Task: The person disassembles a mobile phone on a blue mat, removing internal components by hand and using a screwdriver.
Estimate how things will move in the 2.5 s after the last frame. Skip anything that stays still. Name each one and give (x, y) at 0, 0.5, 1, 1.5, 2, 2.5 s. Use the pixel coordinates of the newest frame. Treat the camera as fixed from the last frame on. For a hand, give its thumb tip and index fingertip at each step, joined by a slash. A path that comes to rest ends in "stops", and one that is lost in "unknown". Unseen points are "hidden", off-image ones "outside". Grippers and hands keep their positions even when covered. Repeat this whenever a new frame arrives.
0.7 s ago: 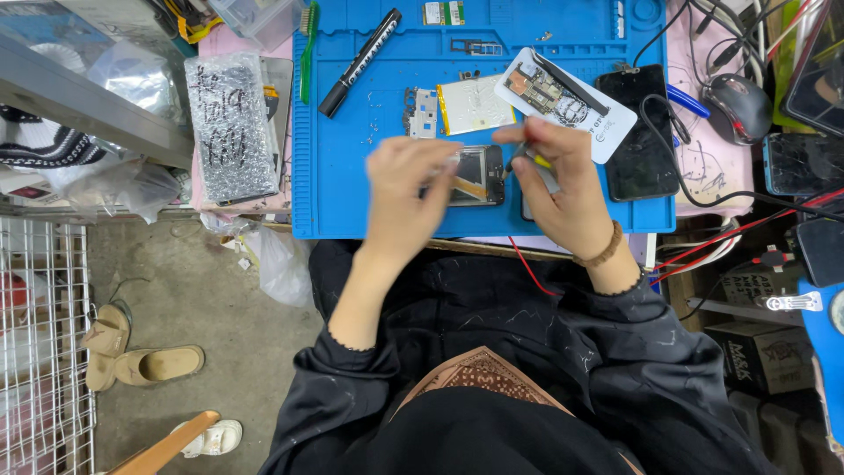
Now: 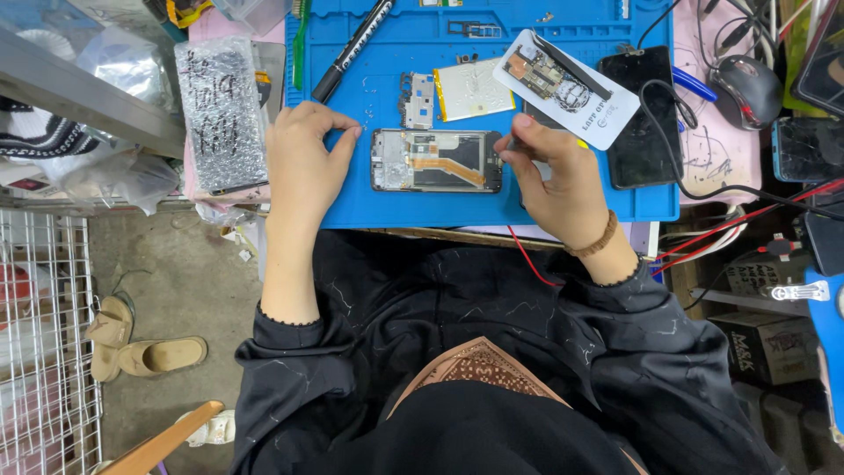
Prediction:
gray precision screwdriver with red cap: (516, 140) (527, 124) (564, 135) (566, 152) (557, 175) (543, 174)
left hand: (356, 131)/(351, 129) (407, 133)/(402, 132) (463, 153)/(442, 120) (469, 178)/(447, 113) (475, 168)/(464, 128) (480, 173)/(466, 149)
right hand: (509, 157)/(516, 121) (514, 140)/(545, 96) (558, 140)/(623, 114) (565, 152)/(633, 127) (539, 183)/(602, 173) (529, 179)/(602, 165)

